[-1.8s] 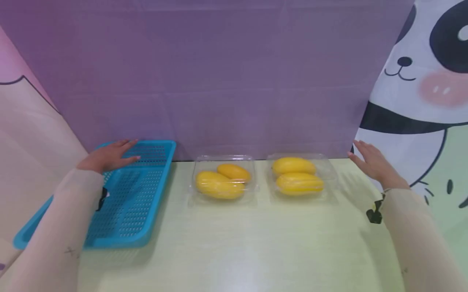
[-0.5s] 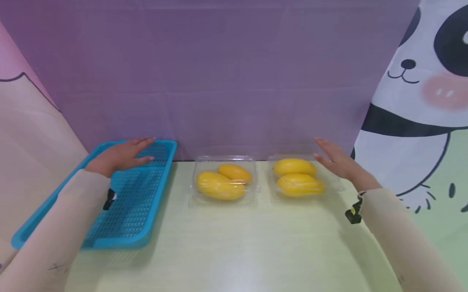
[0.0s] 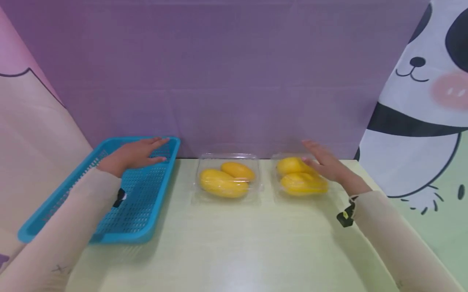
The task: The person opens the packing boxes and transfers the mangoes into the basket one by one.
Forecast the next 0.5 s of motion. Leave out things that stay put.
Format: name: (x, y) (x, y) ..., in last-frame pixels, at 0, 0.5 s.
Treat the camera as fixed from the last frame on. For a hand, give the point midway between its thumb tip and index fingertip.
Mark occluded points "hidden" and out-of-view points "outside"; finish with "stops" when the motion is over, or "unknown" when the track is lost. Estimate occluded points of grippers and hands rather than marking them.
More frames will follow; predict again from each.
left hand: (169, 150) (184, 149)
right hand: (303, 150) (285, 156)

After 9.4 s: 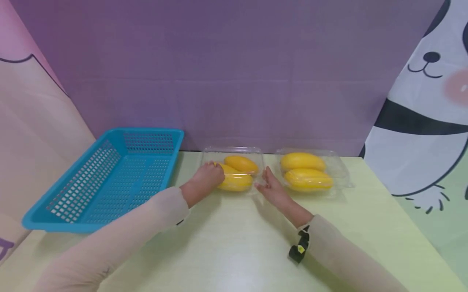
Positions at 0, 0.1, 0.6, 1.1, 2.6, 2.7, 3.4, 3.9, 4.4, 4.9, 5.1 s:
left hand: (217, 171) (217, 172) (217, 176) (215, 175) (252, 177) (254, 176) (257, 175) (259, 171) stops

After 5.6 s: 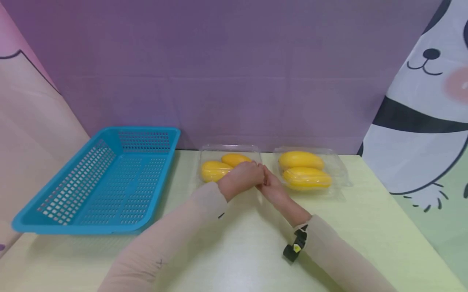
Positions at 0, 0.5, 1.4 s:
left hand: (258, 174) (256, 169) (239, 162)

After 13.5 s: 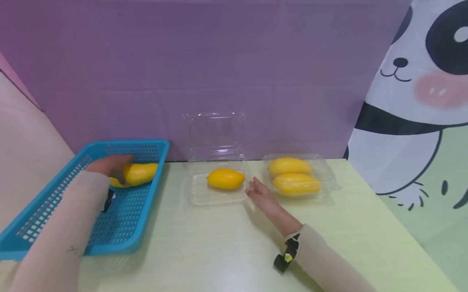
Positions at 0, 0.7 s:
left hand: (132, 172) (145, 154)

